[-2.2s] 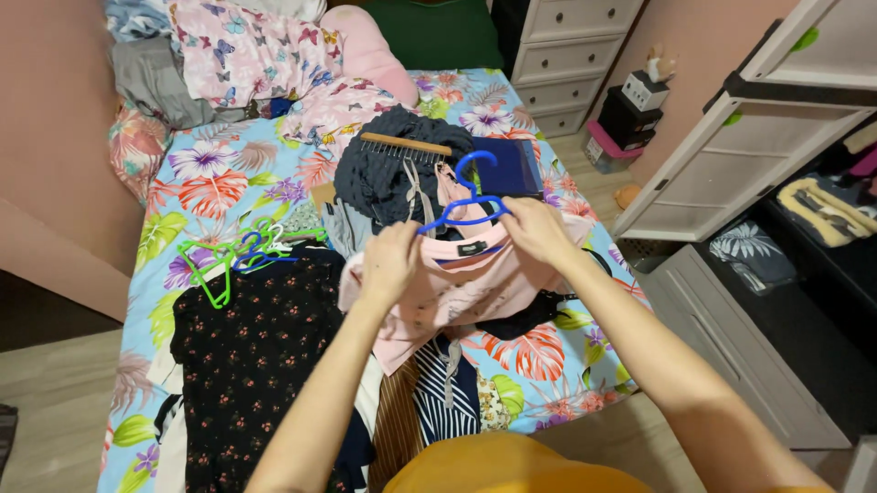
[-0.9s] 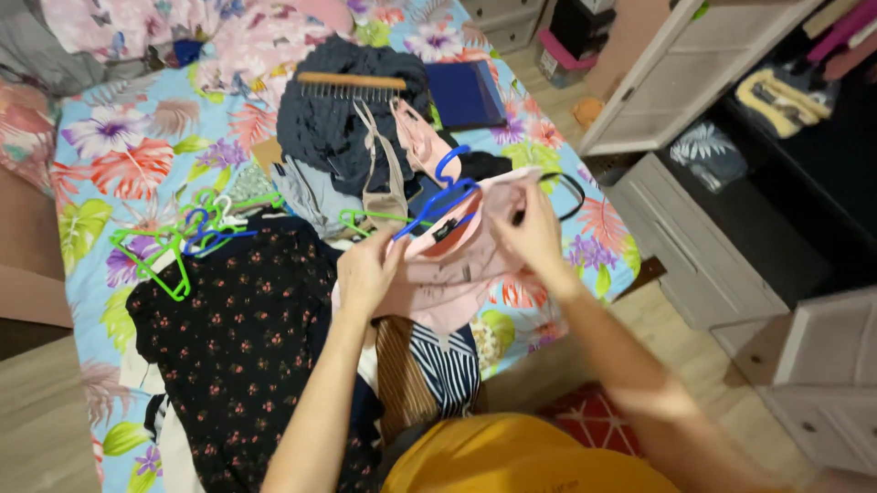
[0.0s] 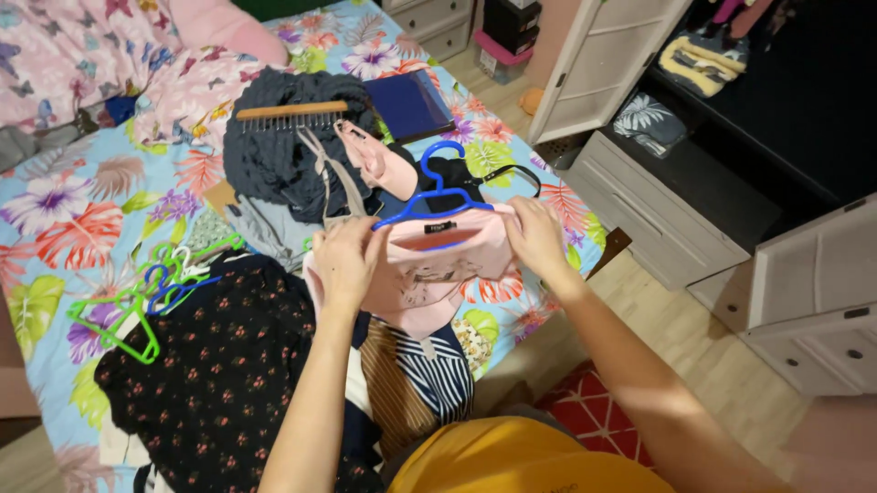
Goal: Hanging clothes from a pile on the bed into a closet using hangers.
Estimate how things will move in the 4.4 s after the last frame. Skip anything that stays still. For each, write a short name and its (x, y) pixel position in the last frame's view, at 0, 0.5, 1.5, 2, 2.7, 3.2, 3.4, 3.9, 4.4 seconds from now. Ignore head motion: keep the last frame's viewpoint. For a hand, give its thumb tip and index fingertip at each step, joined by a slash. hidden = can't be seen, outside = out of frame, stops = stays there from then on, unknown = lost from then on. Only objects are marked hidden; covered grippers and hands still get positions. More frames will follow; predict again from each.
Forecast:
pink printed T-shirt: (432, 274) (535, 304) (832, 272) outside outside outside outside outside outside
blue plastic hanger: (436, 203) (611, 228) outside outside outside outside outside outside outside
left hand: (390, 229)/(381, 226) (522, 262)/(513, 252) (869, 183)/(850, 183) outside outside outside outside outside outside
right hand: (506, 220)/(508, 207) (646, 244)/(647, 242) outside outside outside outside outside outside outside

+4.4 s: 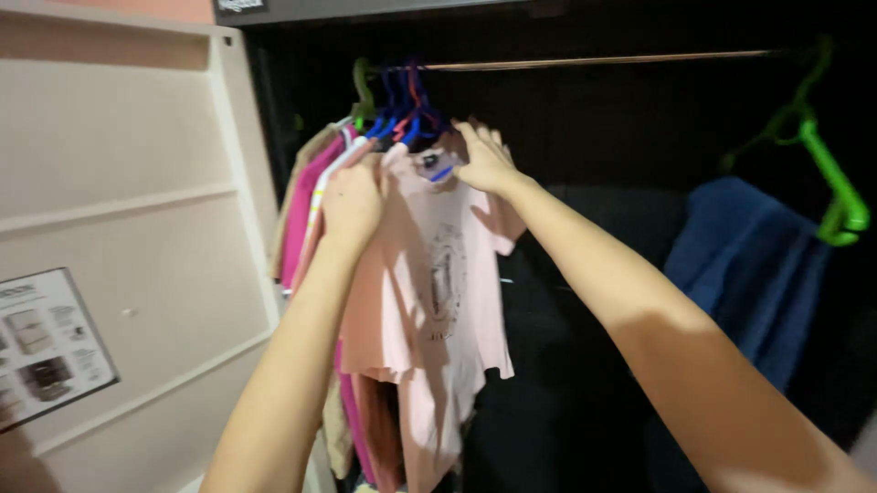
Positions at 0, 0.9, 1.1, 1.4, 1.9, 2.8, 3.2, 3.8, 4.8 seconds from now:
pink printed T-shirt: (436, 274) (451, 291) (451, 291) (451, 291) hidden hidden hidden hidden hidden
blue plastic hanger: (422, 123) (444, 175) hidden hidden hidden hidden hidden hidden hidden
left hand: (385, 169)/(382, 158) outside outside outside unknown
right hand: (456, 173)/(456, 122) (344, 489)/(339, 434) outside outside unknown

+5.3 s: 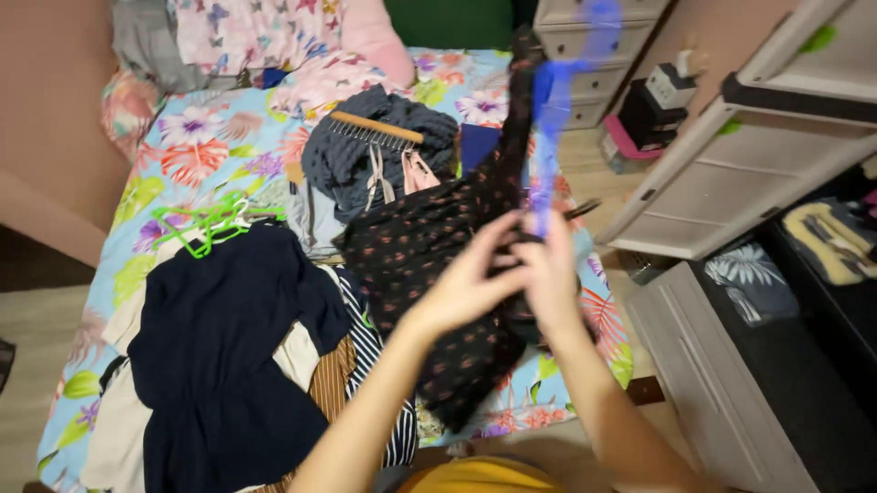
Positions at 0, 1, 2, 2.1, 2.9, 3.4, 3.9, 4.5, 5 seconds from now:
black floral dress: (445, 274) (423, 276) (437, 287) (437, 283) (411, 250) (416, 281) (419, 286) (537, 320) (780, 415)
blue plastic hanger: (552, 96) (395, 149) (437, 182) (435, 181) (332, 145) (345, 164) (380, 166) (522, 176) (780, 238)
left hand: (521, 276)/(516, 224) (334, 232)/(336, 237) (394, 206)/(386, 198) (394, 205)/(384, 201) (308, 183)/(296, 188) (318, 202)/(312, 206) (345, 200)/(337, 203) (474, 196)/(462, 191) (633, 223)/(625, 211)
right hand: (519, 247)/(523, 223) (528, 176)/(531, 154) (493, 189)/(495, 186) (498, 181)/(491, 178) (499, 280)/(502, 262) (459, 262)/(463, 242) (436, 194)/(454, 198) (599, 198)/(623, 169) (815, 280)/(827, 283)

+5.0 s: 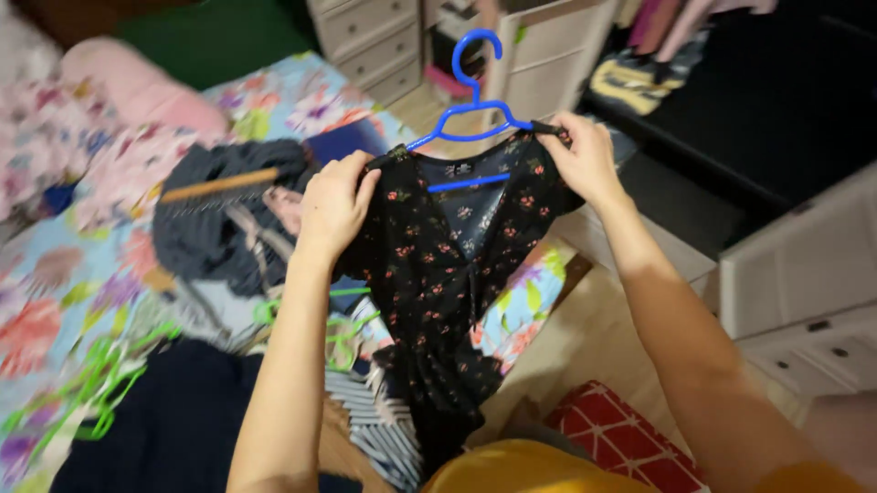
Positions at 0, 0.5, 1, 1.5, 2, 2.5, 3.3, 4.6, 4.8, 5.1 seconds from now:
black floral dress: (445, 274) (565, 270) (676, 209) (752, 109) outside outside outside outside outside outside
blue plastic hanger: (473, 123) (664, 122) (832, 59) outside outside outside outside outside stops
left hand: (379, 172)/(370, 166) (548, 149)/(532, 142) (691, 93)/(677, 91) outside outside outside outside outside outside outside
right hand: (542, 135)/(552, 132) (693, 157)/(704, 160) (833, 116)/(841, 122) outside outside outside outside outside outside outside

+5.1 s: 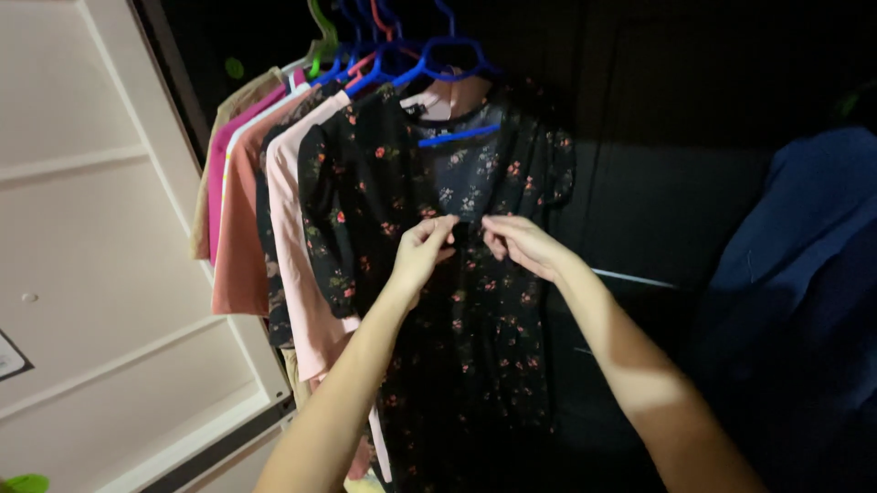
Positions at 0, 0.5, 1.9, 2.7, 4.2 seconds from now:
left hand: (448, 218)/(452, 237) (457, 224)/(471, 235) (468, 251)/(467, 249) (474, 256)/(479, 244) (420, 223)/(425, 203)
right hand: (485, 222)/(489, 239) (494, 214)/(485, 227) (481, 256)/(470, 260) (497, 249)/(489, 237) (494, 235)/(510, 198)

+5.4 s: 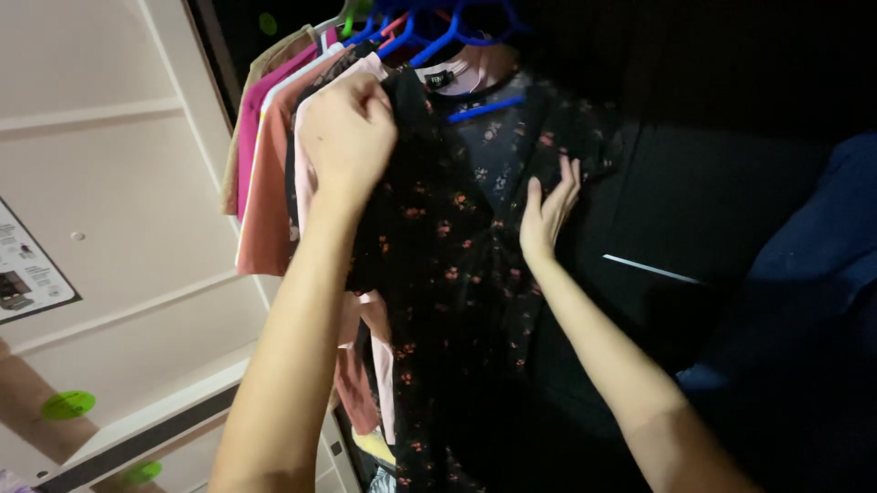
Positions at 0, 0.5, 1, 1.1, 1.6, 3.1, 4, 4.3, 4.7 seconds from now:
blue plastic hanger: (477, 25) (469, 78) (469, 78) (469, 78) hidden hidden hidden hidden hidden
left hand: (372, 99)/(383, 104) (441, 235)/(437, 169) (311, 378)/(306, 354) (244, 425)/(238, 397) outside unknown
right hand: (530, 181)/(563, 158) (505, 234)/(527, 210) (347, 350)/(362, 304) (302, 390)/(314, 339) outside unknown

